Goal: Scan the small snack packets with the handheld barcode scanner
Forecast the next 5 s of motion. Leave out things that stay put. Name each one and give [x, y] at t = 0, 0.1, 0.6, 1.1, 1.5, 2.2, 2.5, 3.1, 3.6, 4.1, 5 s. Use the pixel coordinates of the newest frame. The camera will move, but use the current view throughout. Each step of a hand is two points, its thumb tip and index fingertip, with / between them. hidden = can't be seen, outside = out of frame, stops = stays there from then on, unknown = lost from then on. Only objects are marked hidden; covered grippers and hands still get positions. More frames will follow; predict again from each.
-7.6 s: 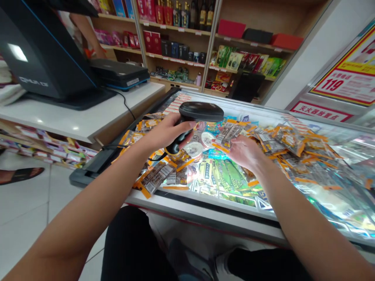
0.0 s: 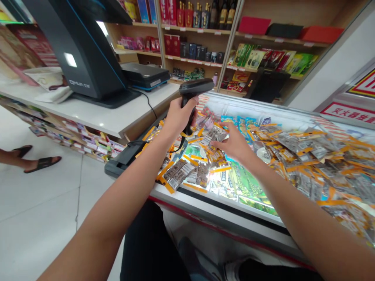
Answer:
black handheld barcode scanner: [193, 91] [203, 97] [226, 121] [221, 114] [198, 95] [194, 93] [194, 93] [207, 100] [218, 114] [220, 115] [195, 93]
orange-edged snack packet: [217, 136] [234, 130] [251, 131] [257, 129] [313, 142] hidden hidden hidden hidden hidden hidden
orange-edged snack packet: [217, 158] [217, 158] [217, 158] [217, 158] [217, 158] [214, 157] [220, 155] [244, 133] [263, 126] [257, 131] hidden
left hand: [198, 99]/[196, 108] [206, 105]/[202, 114] [224, 131]/[214, 139] [220, 124]/[212, 132] [201, 101]/[199, 108] [196, 100]/[195, 107] [197, 100]/[196, 107] [210, 107]/[206, 115] [218, 121]/[212, 128] [220, 123]/[213, 128] [196, 100]/[194, 107]
right hand: [212, 141]/[218, 124] [226, 137]/[233, 121] [247, 136]/[255, 120] [256, 132]/[269, 113] [320, 135]/[317, 134] [210, 160]/[225, 152] [222, 162]/[219, 147] [235, 140]/[235, 138] [250, 136]/[247, 128] [244, 133]/[237, 131] [200, 136]/[202, 128]

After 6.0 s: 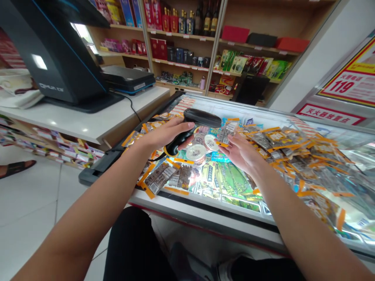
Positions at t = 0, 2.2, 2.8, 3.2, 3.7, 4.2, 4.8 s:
black handheld barcode scanner: [199, 120] [174, 100] [199, 119] [199, 120] [194, 113] [192, 113] [185, 111]
orange-edged snack packet: hidden hidden [228, 127] [227, 127] [273, 107] [312, 145] hidden
left hand: [195, 126]/[192, 134] [177, 105]/[175, 114] [197, 125]/[193, 135] [197, 125]/[192, 136] [193, 119]/[188, 127] [192, 119]/[187, 127] [187, 114]/[183, 124]

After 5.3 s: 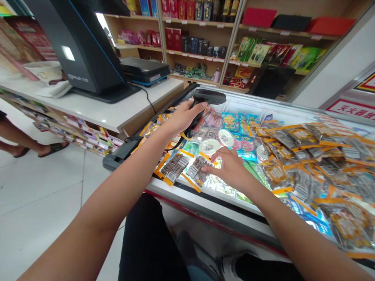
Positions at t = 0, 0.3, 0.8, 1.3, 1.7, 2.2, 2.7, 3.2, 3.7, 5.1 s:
black handheld barcode scanner: [206, 99] [208, 101] [212, 102] [226, 120] [225, 120] [209, 94] [202, 90] [180, 75] [211, 104] [139, 52]
orange-edged snack packet: [198, 171] [200, 170] [204, 167] [243, 139] [243, 138] [309, 155] hidden hidden hidden hidden
orange-edged snack packet: [175, 166] [175, 166] [175, 166] [175, 166] [175, 166] [175, 166] [175, 166] [172, 166] [249, 132] hidden
left hand: [207, 104]/[202, 114] [208, 106]/[204, 115] [212, 108]/[205, 118] [221, 127]/[211, 133] [220, 128]/[210, 135] [209, 100]/[203, 111] [204, 92]/[202, 106] [179, 76]/[188, 91] [210, 111]/[204, 119] [142, 72]/[149, 77]
right hand: [203, 167]/[211, 163] [204, 168]/[209, 153] [210, 164]/[215, 155] [244, 134]/[247, 125] [244, 134]/[248, 124] [324, 151]/[333, 139] unknown

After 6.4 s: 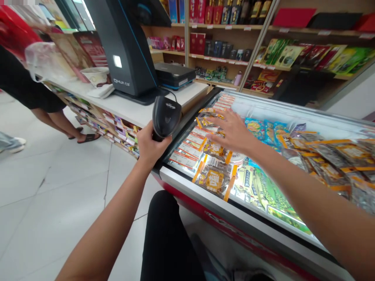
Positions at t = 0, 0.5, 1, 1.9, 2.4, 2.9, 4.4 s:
black handheld barcode scanner: [166, 117] [168, 119] [195, 124] [262, 132] [257, 119] [249, 106] [252, 115]
orange-edged snack packet: hidden hidden [237, 135] [309, 131] [314, 135] [298, 176] hidden
orange-edged snack packet: [209, 121] [212, 126] [247, 157] [258, 159] stops
left hand: [168, 135]/[161, 136] [168, 135]/[161, 136] [191, 137]/[188, 133] [257, 141]/[245, 145] [254, 129]/[246, 133] [246, 116]/[241, 120] [249, 125]/[240, 131]
right hand: [206, 138]/[205, 121] [208, 133]/[207, 121] [239, 138]/[235, 132] [315, 130]/[324, 136] [342, 131]/[346, 129] [295, 181]/[285, 164] [264, 143]/[262, 136]

